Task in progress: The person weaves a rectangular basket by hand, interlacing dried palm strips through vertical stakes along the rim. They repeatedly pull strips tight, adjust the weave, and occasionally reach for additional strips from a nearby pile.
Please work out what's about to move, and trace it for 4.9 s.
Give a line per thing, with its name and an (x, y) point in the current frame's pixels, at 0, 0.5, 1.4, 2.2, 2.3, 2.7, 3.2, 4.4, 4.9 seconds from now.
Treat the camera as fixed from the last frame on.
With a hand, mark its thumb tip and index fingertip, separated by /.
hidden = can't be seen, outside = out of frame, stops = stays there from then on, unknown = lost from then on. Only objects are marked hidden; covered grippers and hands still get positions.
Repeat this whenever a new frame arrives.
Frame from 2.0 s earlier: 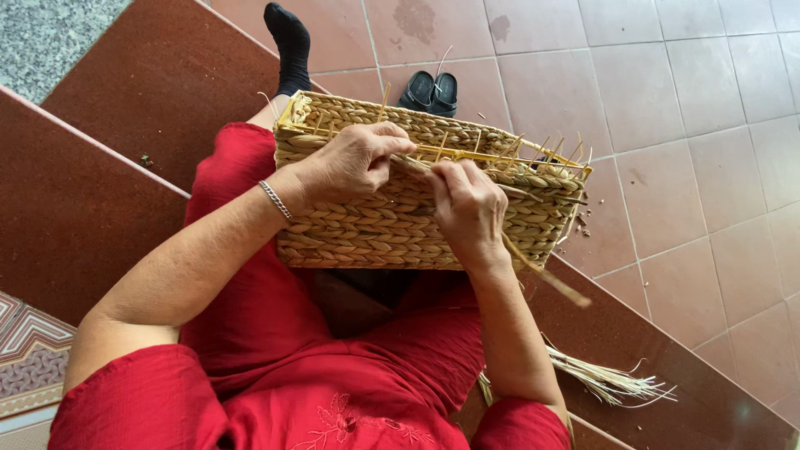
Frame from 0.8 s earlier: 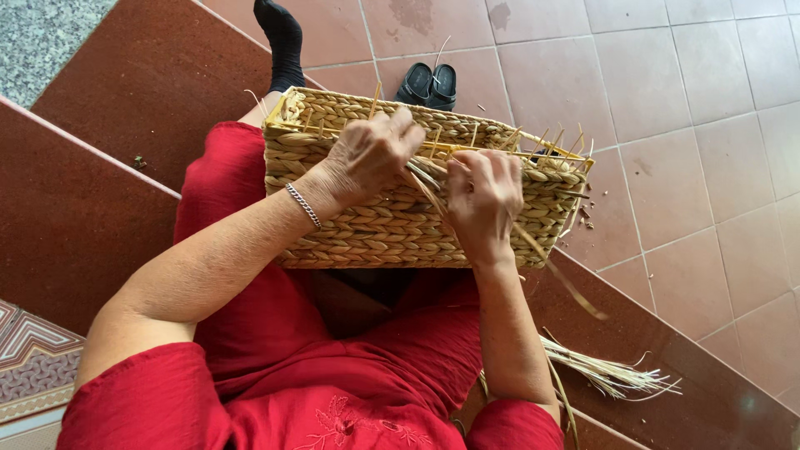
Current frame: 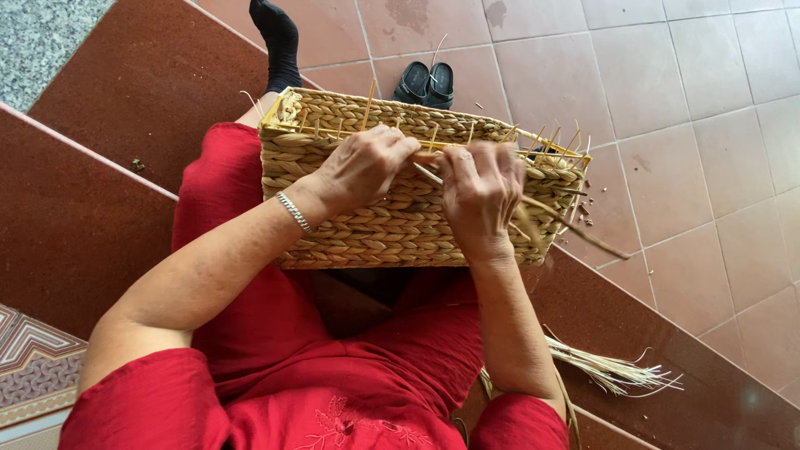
rectangular woven basket: (416, 185) (415, 185) (415, 186) (414, 188) (414, 189) (413, 190) (409, 186) (402, 200) (396, 202)
flat dried palm strip: (519, 198) (496, 167) (548, 219) (477, 225) (475, 225) (468, 245) (450, 208) (439, 118) (420, 155)
left hand: (402, 156)/(414, 143) (411, 148)/(414, 141) (419, 143)/(433, 134) (430, 155)/(429, 148) (422, 160)/(418, 159) (420, 144)/(418, 144) (411, 154)/(409, 150) (417, 197)/(426, 187) (419, 98)/(424, 115)
right hand: (443, 158)/(452, 155) (435, 175)/(435, 166) (450, 155)/(453, 151) (444, 152)/(452, 147) (439, 149)/(452, 147) (439, 158)/(454, 167) (454, 225)/(464, 218) (425, 211)/(427, 196) (413, 222)/(422, 200)

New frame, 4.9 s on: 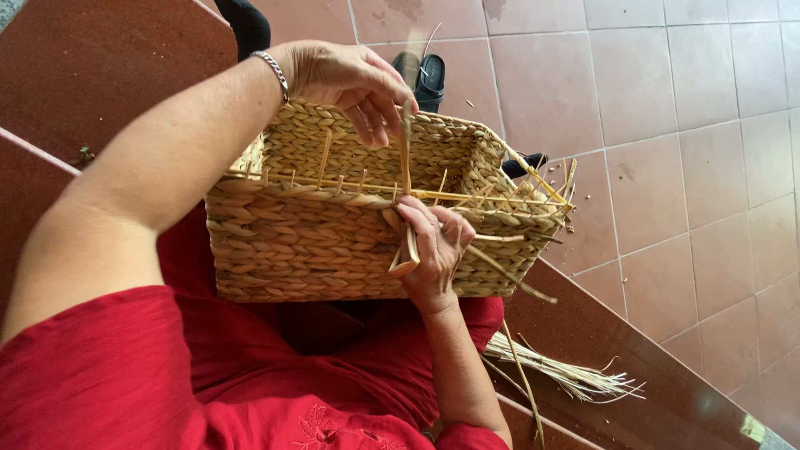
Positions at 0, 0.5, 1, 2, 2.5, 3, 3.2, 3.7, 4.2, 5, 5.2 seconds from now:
rectangular woven basket: (378, 204) (374, 208) (370, 211) (359, 212) (356, 207) (356, 199) (358, 198) (362, 196) (355, 196) stops
flat dried palm strip: (405, 156) (413, 201) (374, 175) (446, 145) (466, 182) (466, 149) (463, 149) (465, 158) (457, 170) (434, 167) (425, 153)
left hand: (407, 95)/(412, 113) (393, 204)/(416, 203) (360, 140)/(343, 140) (393, 201)/(385, 200) (416, 191)/(417, 192) (409, 173)/(432, 157) (409, 167)/(424, 149) (421, 175)/(416, 169) (401, 189)/(394, 178) (407, 159)/(394, 160) (392, 163)/(392, 167)
right hand: (394, 226)/(404, 204) (385, 230)/(402, 211) (410, 227)/(411, 219) (385, 239)/(379, 238) (385, 244)/(382, 242) (422, 191)/(426, 179) (420, 186)/(421, 178) (431, 213)/(433, 206) (427, 212)/(427, 202) (423, 209)/(422, 197) (426, 209)/(426, 195)

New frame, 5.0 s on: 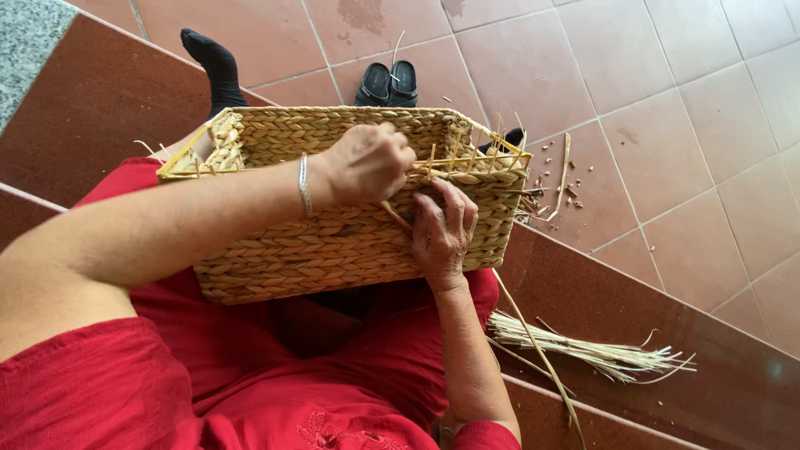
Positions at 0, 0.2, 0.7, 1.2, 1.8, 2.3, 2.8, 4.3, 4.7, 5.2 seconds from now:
rectangular woven basket: (350, 204) (348, 203) (351, 194) (358, 193) (361, 191) (357, 190) (360, 190) (349, 178) stops
flat dried palm strip: (428, 164) (413, 150) (392, 187) (382, 242) (420, 248) (322, 251) (476, 222) (463, 192) (464, 206) (431, 210)
left hand: (399, 161)/(387, 164) (383, 166)/(383, 170) (362, 212)/(377, 188) (377, 170)/(380, 163) (387, 174)/(382, 164) (380, 175)/(387, 152) (373, 161)/(382, 147) (294, 143)/(294, 131) (385, 154)/(393, 151) (401, 179)/(400, 164)
right hand: (424, 207)/(419, 194) (425, 206)/(422, 191) (401, 197)/(401, 193) (373, 274)/(381, 268) (430, 277)/(426, 264) (314, 280)/(313, 252) (491, 219)/(503, 239) (520, 201)/(539, 198) (400, 215)/(404, 184) (436, 167)/(434, 158)

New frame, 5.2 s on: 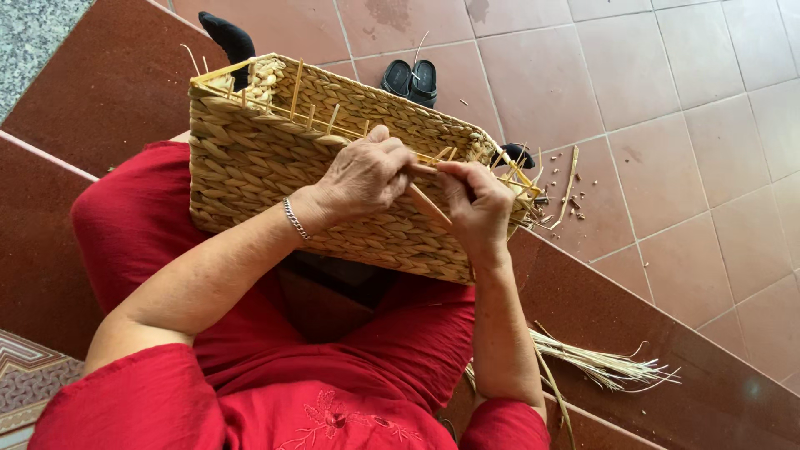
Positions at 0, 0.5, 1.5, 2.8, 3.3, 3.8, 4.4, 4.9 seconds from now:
flat dried palm strip: (432, 210) (421, 201) hidden (456, 231) (426, 197) hidden hidden hidden
long dried palm strip: hidden hidden (528, 394) (481, 324) (506, 246) (549, 249) (522, 241) (527, 263)
left hand: (406, 178)/(407, 162) (393, 159)/(391, 165) unknown
right hand: (442, 169)/(441, 160) (423, 186)/(440, 191) (506, 360)/(523, 349) (422, 271)/(427, 257) (437, 193)/(442, 190) (408, 172)/(421, 177) (434, 203)/(442, 198) (446, 178)/(458, 176)

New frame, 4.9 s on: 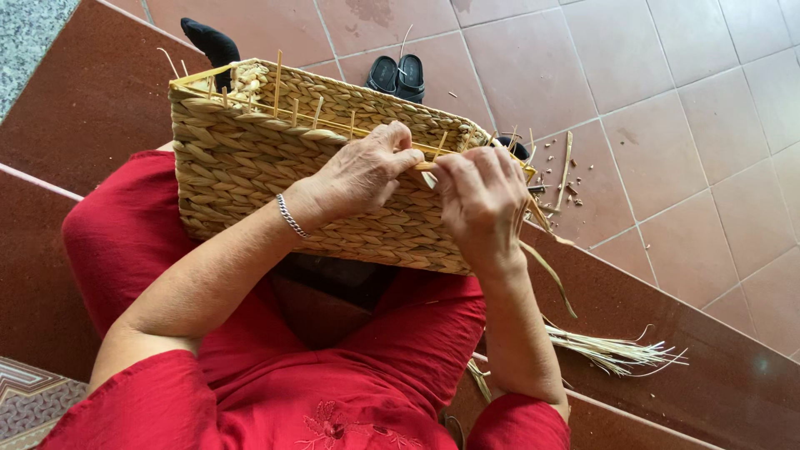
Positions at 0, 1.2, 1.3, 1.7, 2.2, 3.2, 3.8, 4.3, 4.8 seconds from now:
long dried palm strip: (525, 247) (529, 284) (529, 287) (519, 246) (600, 282) (558, 273) (552, 252) (564, 285) (544, 278)
left hand: (397, 181)/(415, 163) (426, 128)/(438, 109) (424, 130)/(440, 106) (428, 150)/(425, 154) (415, 187)/(443, 168) (435, 143)/(444, 132) (438, 167)/(458, 160) (457, 174)/(464, 154) (448, 170)/(444, 168)
right hand: (435, 165)/(447, 162) (447, 174)/(462, 177) (451, 178)/(470, 170) (445, 199)/(447, 182) (456, 168)/(457, 160) (453, 174)/(465, 185) (469, 203)/(478, 190) (490, 167)/(494, 159) (465, 170)/(482, 179)

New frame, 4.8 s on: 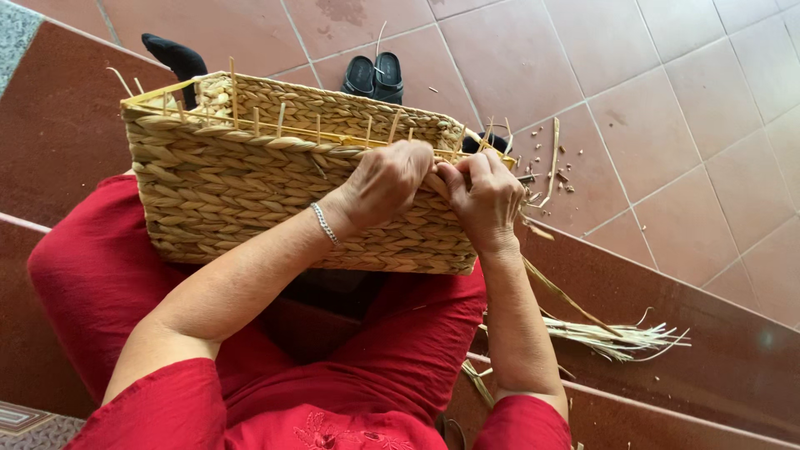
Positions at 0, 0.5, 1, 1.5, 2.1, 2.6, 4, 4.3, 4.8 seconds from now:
rectangular woven basket: (309, 176) (304, 177) (304, 179) (302, 180) (300, 183) (297, 185) (295, 187) (293, 179) (315, 179)
long dried palm strip: (531, 269) (534, 275) (566, 262) (590, 225) (561, 229) (553, 234) (540, 282) (536, 278) hidden
left hand: (426, 166)/(422, 164) (434, 152)/(447, 110) (440, 161)/(454, 155) (441, 187)/(449, 169) (437, 167)/(440, 167) (448, 156)/(457, 146) (460, 164)/(460, 163) (459, 156)/(473, 116) (161, 136)/(131, 121)
right hand: (443, 165)/(461, 172) (452, 183)/(465, 180) (459, 192)/(468, 185) (478, 167)/(493, 173) (462, 174)/(486, 191) (468, 197)/(489, 189) (486, 178)/(497, 194) (486, 173)/(490, 191) (490, 172)/(494, 196)

